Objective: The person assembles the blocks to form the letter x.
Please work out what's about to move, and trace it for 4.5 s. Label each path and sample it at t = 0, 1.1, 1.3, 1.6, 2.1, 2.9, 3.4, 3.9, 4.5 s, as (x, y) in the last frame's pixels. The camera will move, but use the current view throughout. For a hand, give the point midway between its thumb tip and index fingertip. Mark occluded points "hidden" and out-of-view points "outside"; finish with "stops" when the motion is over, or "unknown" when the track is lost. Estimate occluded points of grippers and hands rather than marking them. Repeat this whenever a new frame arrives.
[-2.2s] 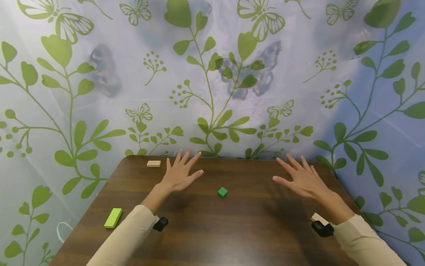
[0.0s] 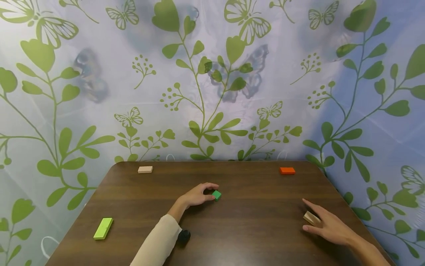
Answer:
plain wooden rectangular block: (313, 220) (310, 219) (306, 217) (298, 211) (288, 207) (269, 203) (260, 204) (249, 204) (238, 205)
right hand: (307, 213) (310, 219) (305, 218) (297, 212) (287, 208) (268, 204) (260, 205) (249, 205) (237, 206)

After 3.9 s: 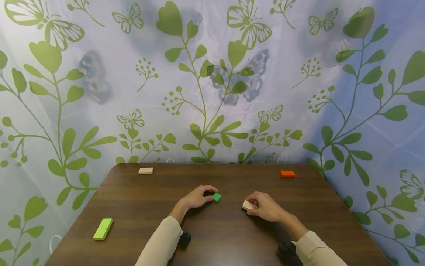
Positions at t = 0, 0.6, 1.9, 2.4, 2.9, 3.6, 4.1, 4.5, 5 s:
plain wooden rectangular block: (250, 206) (239, 207) (225, 202) stops
left hand: (219, 196) (219, 195) (219, 195) (219, 195) (219, 194) (219, 194) (218, 194) (214, 194) (199, 193)
right hand: (249, 207) (238, 208) (224, 204) (223, 204) (222, 198) stops

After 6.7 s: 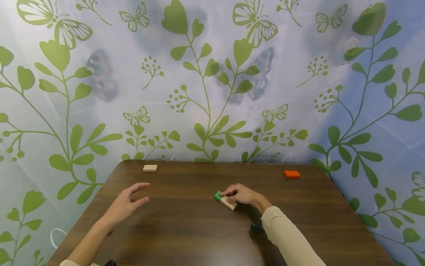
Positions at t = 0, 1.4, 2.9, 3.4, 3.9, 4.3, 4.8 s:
lime green rectangular block: (108, 223) (108, 223) (121, 212) (132, 207) (142, 204) (152, 202) (160, 202)
left hand: (152, 192) (118, 214) (124, 214) (135, 209) (146, 206) (155, 205) (164, 204)

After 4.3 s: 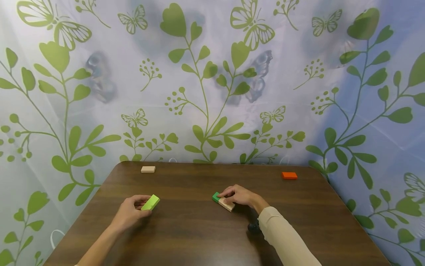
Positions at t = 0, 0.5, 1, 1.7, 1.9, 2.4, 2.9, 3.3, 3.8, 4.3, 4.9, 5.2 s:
lime green rectangular block: (150, 204) (158, 203) (171, 203) (192, 206) (195, 206) (204, 207) (208, 206) (209, 205) stops
left hand: (153, 207) (161, 206) (175, 205) (196, 209) (199, 209) (208, 210) (211, 210) (213, 209) (214, 208) (215, 208) (215, 207) (216, 201)

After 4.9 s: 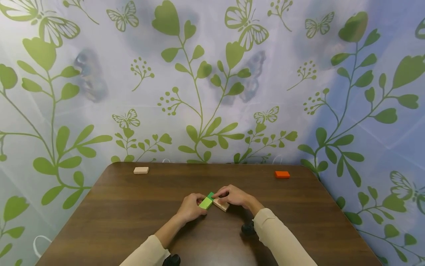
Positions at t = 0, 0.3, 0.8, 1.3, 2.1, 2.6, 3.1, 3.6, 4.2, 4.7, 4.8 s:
orange rectangular block: (282, 174) (282, 174) (282, 174) (282, 174) (282, 174) (282, 174) (278, 175) (275, 174) (251, 176) (236, 180) (233, 182)
right hand: (217, 200) (219, 196) (230, 189) (242, 178) (268, 169) (279, 171) (281, 175) (277, 175) (254, 176) (238, 181) (235, 183)

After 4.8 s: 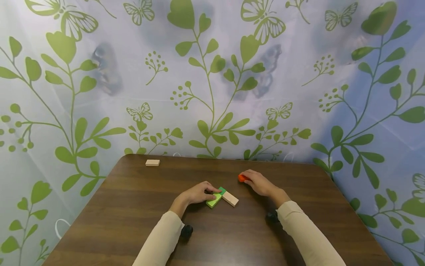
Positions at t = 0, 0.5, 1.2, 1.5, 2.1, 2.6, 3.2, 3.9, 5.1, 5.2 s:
orange rectangular block: (243, 178) (230, 182) stops
left hand: (222, 196) (222, 196) (221, 196) (221, 196) (221, 196) (221, 196) (221, 196) (221, 188) (172, 174) (167, 173)
right hand: (245, 179) (232, 183) (229, 187) (228, 189) (227, 189) (228, 185) (228, 193) stops

